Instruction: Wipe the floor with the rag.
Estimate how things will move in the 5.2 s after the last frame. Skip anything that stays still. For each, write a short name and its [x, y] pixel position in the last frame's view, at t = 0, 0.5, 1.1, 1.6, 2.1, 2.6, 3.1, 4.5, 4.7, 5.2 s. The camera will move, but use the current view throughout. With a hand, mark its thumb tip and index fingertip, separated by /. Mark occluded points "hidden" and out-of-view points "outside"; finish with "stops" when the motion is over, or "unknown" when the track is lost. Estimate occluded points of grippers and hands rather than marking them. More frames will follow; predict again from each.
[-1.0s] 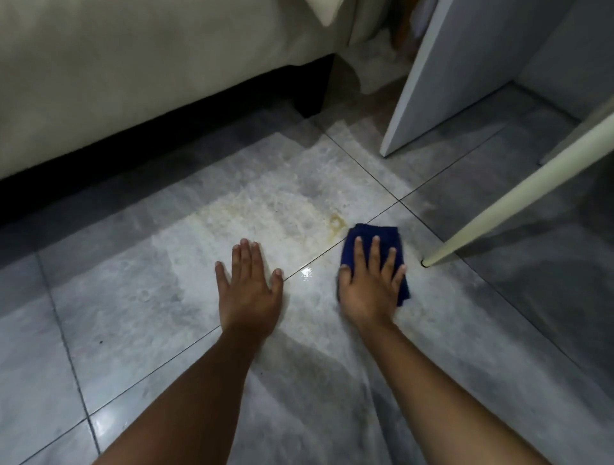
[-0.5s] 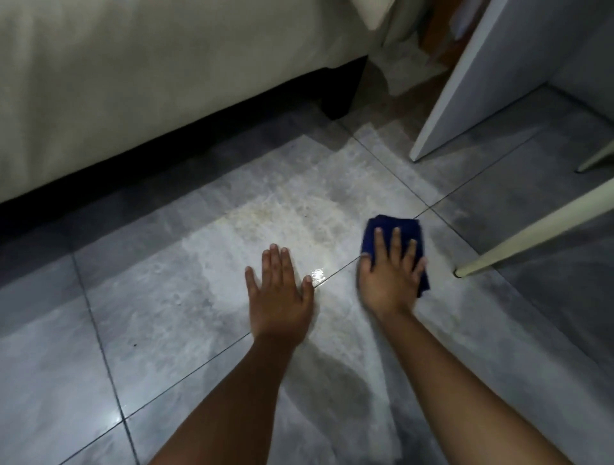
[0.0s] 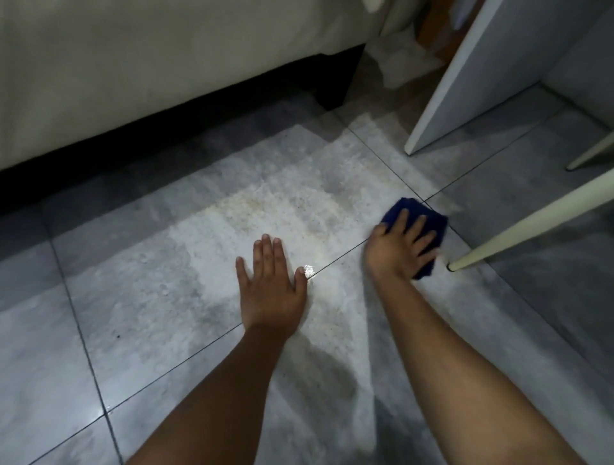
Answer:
dark blue rag: [411, 237] [364, 269] [328, 232] [291, 193] [304, 224] [414, 304] [446, 408] outside outside outside
left hand: [298, 265]/[272, 235] [297, 273]/[274, 244] [205, 260]/[176, 233] [197, 259]/[168, 232] [184, 259]/[154, 234] [289, 304]/[279, 267] [298, 312]/[288, 274] outside outside outside
right hand: [387, 225]/[407, 211] [340, 272]/[356, 247] [306, 236]/[321, 211] [271, 196]/[279, 174] [283, 228]/[296, 204] [385, 304]/[403, 276] [417, 402]/[443, 370] outside outside outside

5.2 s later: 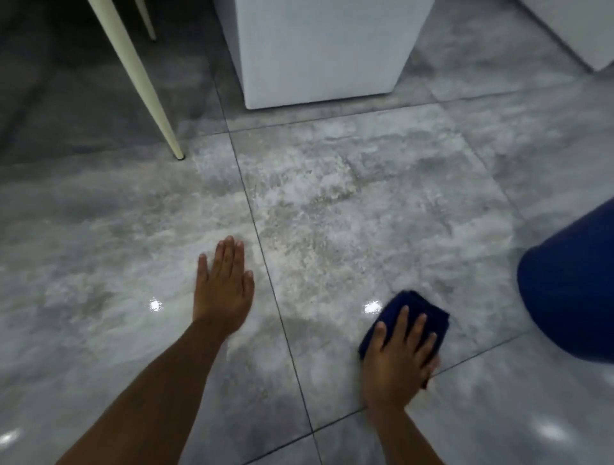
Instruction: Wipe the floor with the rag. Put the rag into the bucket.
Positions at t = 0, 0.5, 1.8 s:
dark blue rag: [406, 334] [444, 344] outside
left hand: [248, 272]/[237, 242] [327, 308]/[303, 274] outside/[613, 182]
right hand: [381, 325]/[401, 315] [413, 339]/[433, 325] outside

